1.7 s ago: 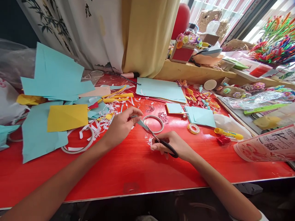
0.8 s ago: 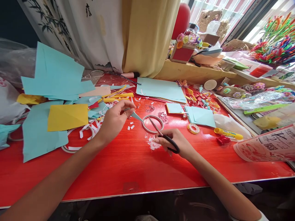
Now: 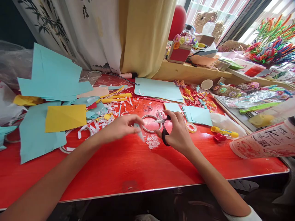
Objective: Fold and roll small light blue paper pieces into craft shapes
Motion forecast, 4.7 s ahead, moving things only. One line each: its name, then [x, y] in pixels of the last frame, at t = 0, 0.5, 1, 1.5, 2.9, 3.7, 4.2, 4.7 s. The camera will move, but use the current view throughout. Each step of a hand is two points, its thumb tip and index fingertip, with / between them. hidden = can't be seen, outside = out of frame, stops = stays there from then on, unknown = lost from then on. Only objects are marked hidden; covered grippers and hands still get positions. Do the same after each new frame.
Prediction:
black-handled scissors: [163, 125] [159, 128] [159, 127] [160, 128] [161, 126] [167, 120] stops
pointed light blue paper piece: [139, 132] [135, 142] stops
left hand: [142, 129]/[144, 128] [148, 126]/[148, 126] [145, 125]/[145, 127] [144, 129]/[147, 129] [114, 114]/[120, 116] [115, 109]/[119, 111] [114, 105]/[114, 106] [115, 106]/[114, 108]
right hand: [158, 129]/[163, 112] [160, 130]/[159, 114] [161, 130]/[159, 115] [161, 130]/[159, 115] [161, 130]/[161, 113] [167, 123]/[171, 106] stops

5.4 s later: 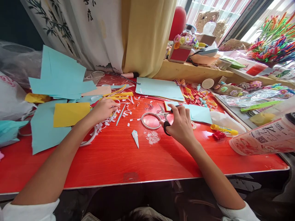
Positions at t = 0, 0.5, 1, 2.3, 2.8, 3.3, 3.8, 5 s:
black-handled scissors: [166, 117] [166, 117] [166, 117] [166, 118] [177, 119] [168, 124] stops
pointed light blue paper piece: [136, 137] [136, 137] [136, 137] [136, 137] [136, 138] [144, 130] [146, 120] [144, 114]
left hand: [117, 106]/[121, 108] [119, 108]/[118, 107] [120, 107]/[121, 106] [117, 107]/[118, 108] [137, 139]/[134, 133] [142, 123]/[144, 125] [143, 115]/[145, 114] [137, 110]/[141, 109]
right hand: [167, 120]/[169, 104] [168, 120]/[169, 105] [166, 120]/[169, 105] [167, 121]/[169, 106] [171, 127]/[175, 112] [159, 129]/[157, 125] [153, 120]/[147, 122] [158, 118]/[152, 118]

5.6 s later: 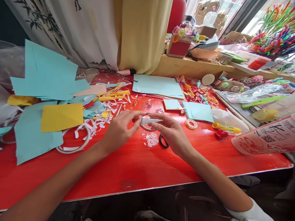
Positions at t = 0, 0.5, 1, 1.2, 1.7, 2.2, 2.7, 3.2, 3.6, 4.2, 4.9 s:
pointed light blue paper piece: [149, 121] [150, 132] [149, 135] [149, 135] [149, 134] [149, 133] [144, 124] [149, 127] [147, 124] [147, 123] [147, 121]
left hand: [141, 120]/[145, 114] [145, 124]/[148, 119] [146, 126]/[147, 124] [146, 125]/[146, 125] [145, 126]/[146, 125] [146, 122]/[145, 122] [137, 114]/[136, 113] [145, 128]/[148, 125] [145, 131]/[147, 129] [145, 130]/[147, 128] [145, 129]/[148, 126]
right hand: [154, 124]/[150, 117] [149, 128]/[146, 131] [148, 131]/[143, 133] [147, 131]/[142, 132] [148, 132]/[143, 133] [147, 131]/[143, 133] [146, 132]/[142, 134] [149, 129]/[144, 133] [149, 131]/[148, 138] [150, 131]/[147, 137] [150, 131]/[147, 135]

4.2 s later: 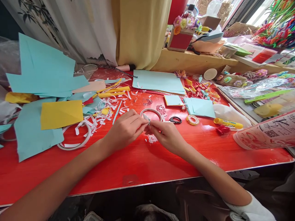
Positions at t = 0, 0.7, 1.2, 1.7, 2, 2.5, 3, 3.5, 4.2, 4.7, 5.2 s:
pointed light blue paper piece: [147, 119] [147, 117] [147, 117] [147, 118] [147, 118] [147, 119] [148, 115] [148, 112] [147, 119] [148, 122] [148, 122]
white tape backing strip: hidden hidden hidden hidden hidden [142, 115] [133, 106] [125, 113] hidden hidden hidden
left hand: [146, 126]/[147, 124] [146, 125]/[148, 122] [146, 126]/[147, 123] [146, 126]/[148, 122] [146, 126]/[147, 123] [142, 117]/[142, 118] [127, 104]/[128, 104] [124, 103]/[123, 109] [132, 118]/[144, 114] [141, 122]/[145, 119] [142, 117]/[144, 119]
right hand: [150, 127]/[148, 133] [151, 127]/[147, 131] [151, 127]/[147, 130] [151, 127]/[147, 130] [151, 128]/[148, 131] [151, 125]/[146, 128] [153, 121]/[148, 124] [155, 119]/[149, 123] [151, 123]/[149, 130] stops

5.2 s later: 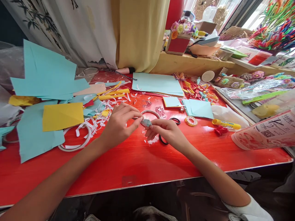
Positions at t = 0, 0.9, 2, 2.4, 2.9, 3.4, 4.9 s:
pointed light blue paper piece: [146, 123] [144, 125] [148, 119] [148, 120] [147, 119] [148, 119] [147, 116]
left hand: [140, 118]/[143, 120] [146, 124]/[146, 128] [143, 125]/[146, 121] [143, 126]/[146, 122] [144, 126]/[148, 123] [143, 126]/[147, 122] [136, 113]/[140, 114]
right hand: [150, 126]/[147, 132] [148, 131]/[145, 136] [150, 125]/[145, 128] [150, 127]/[144, 128] [150, 128]/[145, 129] [150, 127]/[145, 129] [151, 123]/[145, 123]

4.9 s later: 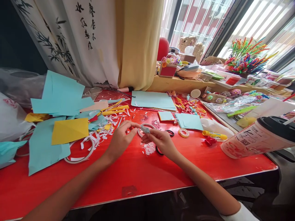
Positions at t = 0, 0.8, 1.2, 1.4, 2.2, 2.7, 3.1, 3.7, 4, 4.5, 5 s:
pointed light blue paper piece: [145, 129] [145, 125] [146, 125] [145, 126] [145, 131] [143, 129] [143, 134] [146, 135] [146, 135] [147, 135] [143, 130]
left hand: [135, 127]/[139, 127] [138, 128]/[139, 132] [128, 122]/[127, 122] [136, 123]/[139, 129] [138, 127]/[138, 134] [134, 125]/[136, 127] [139, 131]/[142, 131] [143, 136]/[146, 135] [144, 136]/[146, 135] [144, 137]/[146, 136] [140, 123]/[144, 128]
right hand: [148, 135]/[143, 135] [150, 130]/[146, 132] [151, 129]/[147, 131] [150, 130]/[146, 133] [148, 134]/[145, 138] [150, 131]/[147, 134] [148, 134]/[146, 138] [150, 132]/[148, 138] [150, 133]/[147, 138] [150, 133]/[147, 139] [151, 130]/[146, 133]

